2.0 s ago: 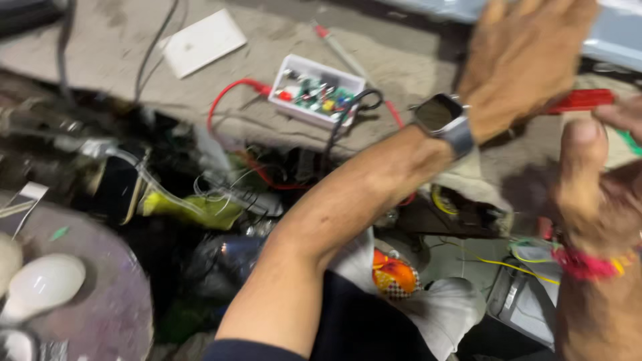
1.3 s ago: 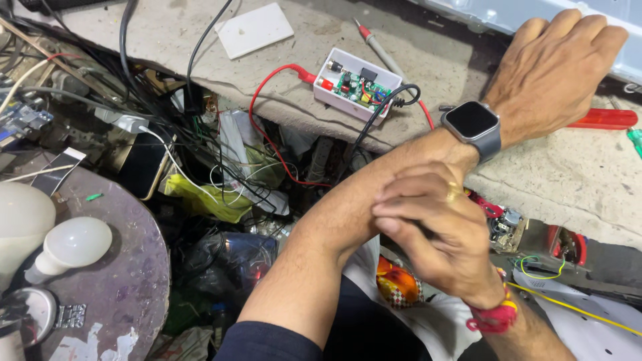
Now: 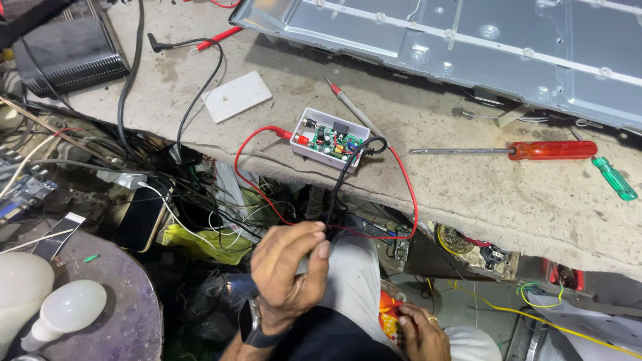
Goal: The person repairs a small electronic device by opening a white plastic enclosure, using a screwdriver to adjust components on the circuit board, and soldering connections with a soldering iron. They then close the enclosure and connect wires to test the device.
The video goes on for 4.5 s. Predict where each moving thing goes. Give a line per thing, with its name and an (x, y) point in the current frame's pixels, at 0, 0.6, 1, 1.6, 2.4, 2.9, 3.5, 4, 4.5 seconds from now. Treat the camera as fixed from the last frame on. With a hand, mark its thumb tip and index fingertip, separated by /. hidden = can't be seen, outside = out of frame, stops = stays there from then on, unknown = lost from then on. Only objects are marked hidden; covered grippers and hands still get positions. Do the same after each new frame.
white plastic enclosure with circuit board: (329, 140) (326, 138) (378, 171) (383, 164) (382, 167) (381, 166) (379, 164) stops
small green-handled screwdriver: (608, 172) (608, 172) (608, 172) (608, 172) (595, 174) (482, 204) (401, 177) (395, 176) (390, 178)
left hand: (325, 240)/(318, 235) (312, 163)/(300, 61) (361, 199)/(339, 115) (369, 196)/(337, 121) (364, 199)/(331, 123) stops
right hand: (400, 314)/(400, 309) (434, 285)/(445, 276) (475, 247)/(485, 245) (476, 218)/(491, 211) (608, 189)/(628, 192) (486, 208)/(497, 202) (392, 178)/(400, 167) (385, 178)/(393, 169) (382, 178)/(392, 173)

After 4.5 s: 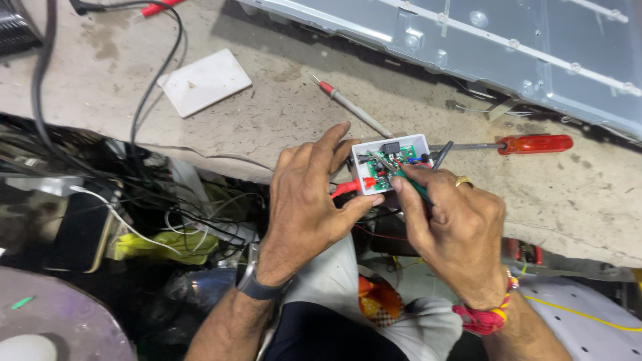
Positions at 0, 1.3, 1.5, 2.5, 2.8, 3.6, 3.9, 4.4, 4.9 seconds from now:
small green-handled screwdriver: (411, 183) (395, 184) (416, 167) (417, 174) (415, 173) (458, 223) (443, 217) (440, 199) (436, 198)
left hand: (380, 204)/(340, 124) (373, 200)/(338, 116) (377, 202)/(334, 117) (379, 200)/(342, 121) (378, 201)/(345, 126) (377, 203)/(338, 129) (378, 204)/(340, 130) (375, 205)/(338, 132) (377, 205)/(345, 140)
right hand: (398, 183)/(410, 176) (390, 182)/(402, 177) (406, 168)/(413, 163) (406, 168)/(415, 166) (404, 169)/(413, 167) (447, 214)/(455, 203) (427, 209)/(434, 198) (426, 193)/(422, 187) (421, 195)/(420, 184)

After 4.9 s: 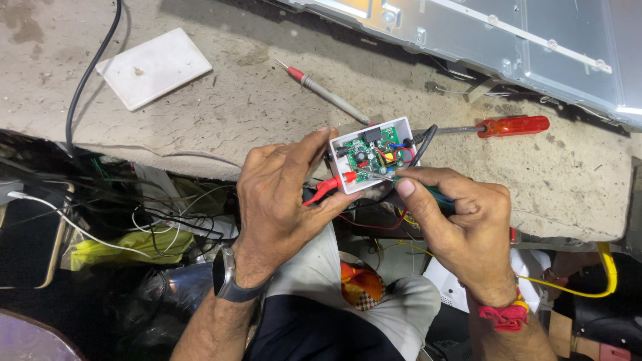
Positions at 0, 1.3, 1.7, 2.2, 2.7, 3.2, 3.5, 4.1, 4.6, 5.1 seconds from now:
white plastic enclosure with circuit board: (373, 154) (378, 150) (382, 152) (404, 169) (381, 160) (385, 155) stops
small green-handled screwdriver: (421, 191) (555, 181) (578, 176) (624, 197) (579, 178) (548, 182) (456, 145) (440, 132) stops
left hand: (359, 198)/(323, 130) (360, 193)/(318, 120) (356, 209)/(298, 105) (350, 197)/(344, 110) (346, 199)/(342, 127) (374, 199)/(343, 127) (373, 192)/(344, 122) stops
right hand: (404, 185)/(403, 174) (553, 193)/(559, 176) (575, 190)/(586, 173) (427, 214)/(502, 143) (568, 172)/(589, 167) (533, 187)/(541, 171) (436, 146)/(446, 131) (417, 138)/(425, 125) (413, 139)/(420, 127) (412, 140)/(421, 128)

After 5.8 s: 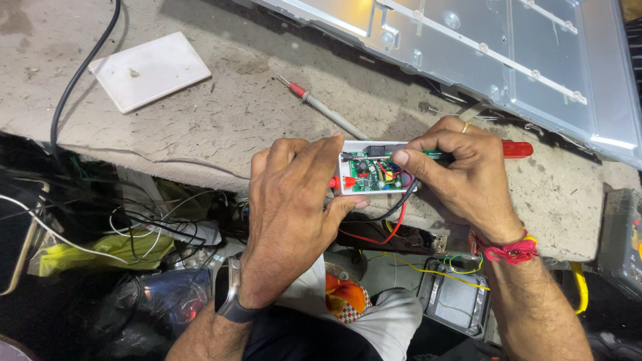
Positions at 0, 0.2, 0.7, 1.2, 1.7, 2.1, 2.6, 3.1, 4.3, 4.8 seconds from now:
white plastic enclosure with circuit board: (375, 167) (376, 168) (383, 179) (383, 184) (382, 186) (381, 184) (380, 183) (380, 184) (385, 168) (391, 181)
small green-handled screwdriver: (425, 155) (429, 157) (472, 179) (452, 193) (438, 194) (436, 191) (432, 186) (433, 184) (546, 202) (546, 210)
left hand: (364, 207)/(339, 138) (365, 206)/(339, 139) (354, 210)/(351, 143) (346, 209)/(353, 155) (345, 210)/(350, 157) (341, 209)/(351, 157) (341, 206)/(352, 154) (340, 208)/(350, 153) (352, 211)/(340, 123) (311, 275)/(297, 255)
right hand: (397, 159)/(405, 151) (399, 160)/(407, 151) (445, 177)/(459, 162) (421, 194)/(440, 177) (410, 198)/(428, 181) (412, 193)/(426, 178) (406, 189)/(425, 175) (404, 187)/(423, 172) (543, 202)/(563, 197) (584, 273)/(591, 270)

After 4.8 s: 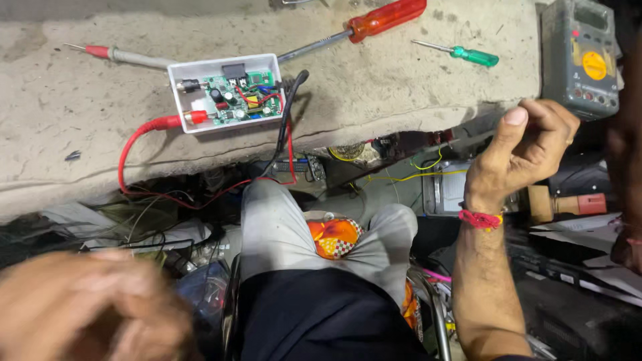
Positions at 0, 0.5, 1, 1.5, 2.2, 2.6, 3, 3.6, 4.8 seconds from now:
small green-handled screwdriver: (465, 54) (521, 59) hidden hidden (439, 193) (430, 191) (423, 192) (421, 182) (388, 38)
round yellow tin of solder flux: (346, 151) (346, 151) (344, 155) (337, 164) (362, 193) (371, 202) (374, 205) (373, 207) (21, 71)
left hand: (195, 233)/(152, 221) (364, 163)/(325, 134) (364, 155)/(344, 120) (356, 178)/(338, 135) (369, 222)/(342, 161) (379, 230)/(346, 164) (383, 234)/(355, 175) (382, 232)/(360, 187) (86, 96)/outside
right hand: (519, 105)/(529, 99) (509, 81)/(522, 71) (364, 138)/(367, 117) (385, 120)/(393, 105) (425, 193)/(428, 186) (406, 190)/(424, 182) (399, 192)/(418, 183) (400, 184)/(413, 176) (385, 43)/(372, 42)

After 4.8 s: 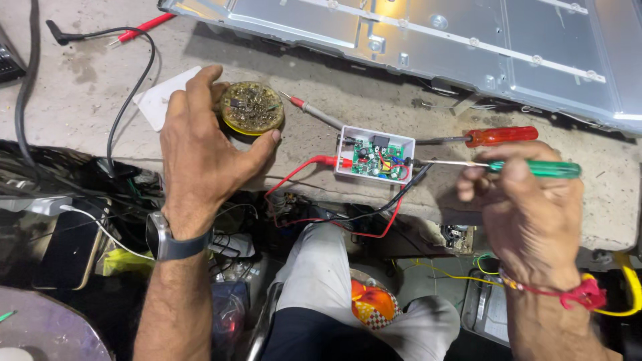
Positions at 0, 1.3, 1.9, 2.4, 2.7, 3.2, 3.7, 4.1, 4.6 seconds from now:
small green-handled screwdriver: (517, 167) (432, 133) (448, 130) (474, 197) (460, 186) (500, 211) (437, 178) (433, 177) (413, 180)
left hand: (272, 133)/(214, 66) (356, 187)/(338, 103) (352, 187)/(334, 98) (344, 186)/(333, 103) (349, 188)/(332, 100) (348, 188)/(336, 100) (354, 187)/(331, 93) stops
right hand: (512, 170)/(497, 164) (408, 148)/(412, 136) (430, 138)/(433, 125) (449, 185)/(450, 188) (442, 185)/(451, 175) (487, 211)/(492, 200) (414, 179)/(419, 166) (411, 179)/(417, 167) (416, 188)/(415, 174)

